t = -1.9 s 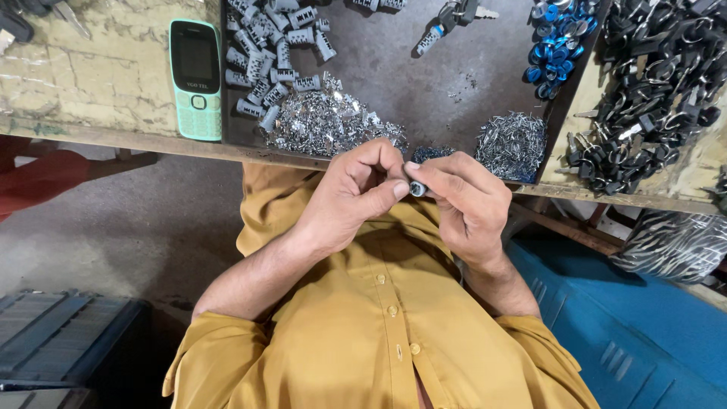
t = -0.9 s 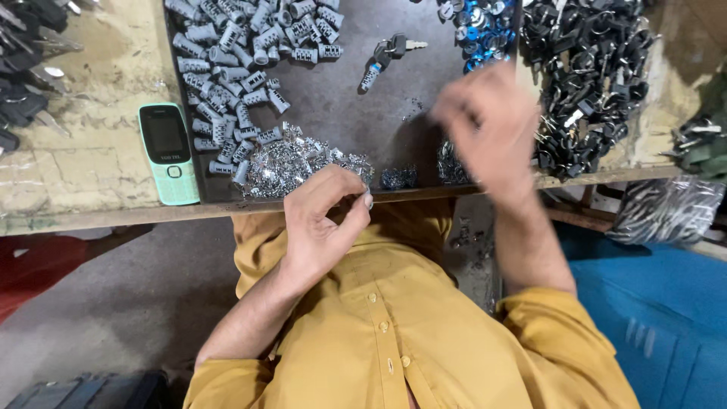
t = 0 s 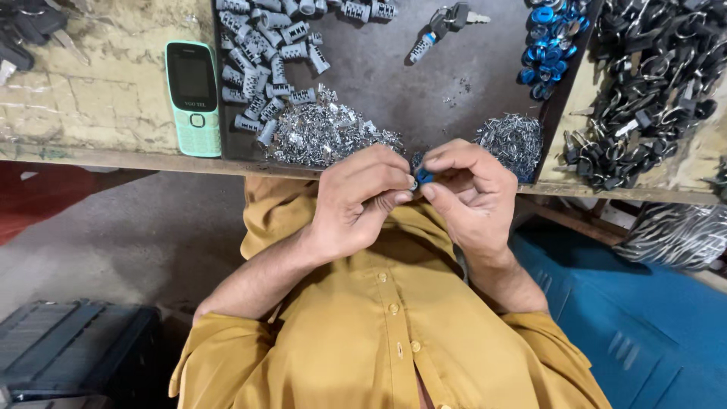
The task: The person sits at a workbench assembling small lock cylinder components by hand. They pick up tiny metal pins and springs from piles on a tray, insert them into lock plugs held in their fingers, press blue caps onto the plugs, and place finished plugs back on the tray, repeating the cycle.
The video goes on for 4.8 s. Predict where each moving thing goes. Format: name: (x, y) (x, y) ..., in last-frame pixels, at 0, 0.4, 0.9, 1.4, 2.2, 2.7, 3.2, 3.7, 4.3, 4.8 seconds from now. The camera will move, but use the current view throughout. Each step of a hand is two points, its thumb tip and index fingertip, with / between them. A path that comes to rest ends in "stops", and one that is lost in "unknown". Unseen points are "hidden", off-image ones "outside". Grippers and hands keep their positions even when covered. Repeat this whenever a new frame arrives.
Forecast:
grey lock plug: (411, 183) (415, 199) (377, 161) (376, 164) (373, 176) (378, 189) (383, 202) hidden hidden hidden
blue lock cap: (424, 176) (409, 171) (390, 165) (388, 165) (383, 176) (390, 189) (396, 202) hidden hidden hidden
black-headed keys with attached lock plug: (446, 23) (446, 23) (442, 12) (449, 14) (405, 196) (413, 198) (413, 185) hidden hidden hidden
tiny metal lock plate: hidden hidden hidden hidden hidden hidden hidden hidden (343, 148) (360, 151)
left hand: (410, 191)/(406, 184) (407, 199)/(411, 152) (388, 167)/(389, 155) (387, 167)/(391, 157) (387, 179)/(387, 163) (381, 209)/(400, 194) (393, 218)/(395, 186) (338, 163)/(339, 152) (333, 150)/(326, 146) (353, 156)/(344, 149)
right hand: (424, 186)/(433, 163) (394, 209)/(410, 174) (457, 16)/outside (462, 22)/outside (418, 203)/(417, 186) (417, 212)/(429, 180) (406, 203)/(399, 170) (374, 174)/(358, 146) (369, 152)/(358, 143) (378, 141)/(369, 130)

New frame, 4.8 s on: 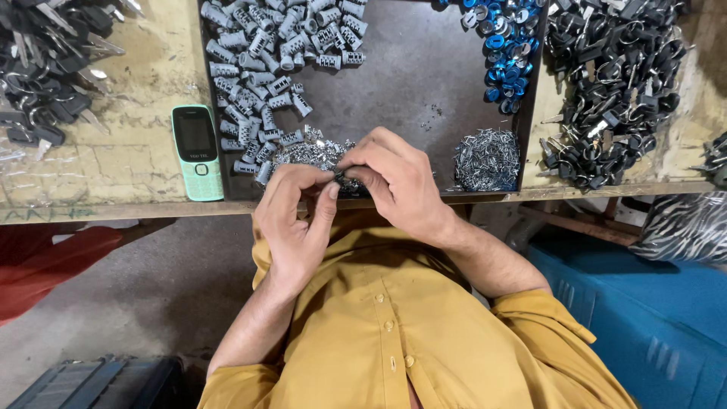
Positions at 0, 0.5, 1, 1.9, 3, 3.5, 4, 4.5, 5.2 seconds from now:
tiny metal lock plate: (340, 178) (354, 199) (369, 200) (371, 198) (383, 215) (393, 211) (369, 192) (383, 197) (394, 196)
left hand: (334, 183)/(325, 179) (353, 204)/(348, 194) (365, 205)/(364, 204) (369, 206)/(360, 204) (380, 220)/(377, 213) (387, 215)/(385, 212) (365, 198)/(362, 199) (379, 201)/(373, 200) (387, 200)/(388, 202)
right hand: (355, 168)/(345, 159) (361, 204)/(361, 198) (378, 205)/(379, 196) (379, 198)/(382, 188) (388, 215)/(390, 208) (390, 213)/(399, 204) (446, 128)/(430, 122) (441, 144)/(445, 140) (396, 193)/(405, 190)

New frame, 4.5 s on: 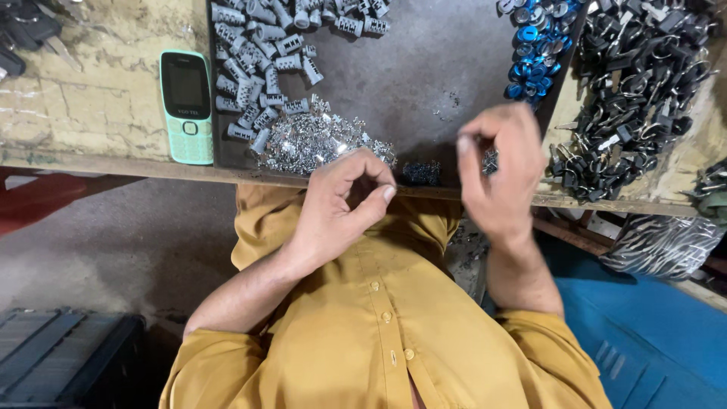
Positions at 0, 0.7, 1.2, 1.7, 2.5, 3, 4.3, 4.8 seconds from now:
grey lock plug: (376, 26) (376, 26) (376, 26) (376, 26) (376, 26) (376, 26) (376, 26) (333, 35)
tiny metal lock plate: (394, 187) (407, 188) (408, 182) (413, 183) (419, 188) (445, 188) (415, 189) (350, 170)
left hand: (389, 191)/(383, 189) (399, 192)/(399, 194) (403, 188)/(397, 187) (409, 189)/(405, 186) (416, 190)/(412, 188) (440, 189)/(437, 194) (410, 190)/(406, 190) (348, 174)/(344, 176)
right hand: (462, 138)/(468, 135) (409, 186)/(420, 183) (419, 184)/(423, 177) (420, 186)/(426, 180) (535, 162)/(539, 160) (472, 193)/(476, 191) (414, 192)/(430, 184) (345, 40)/(339, 9)

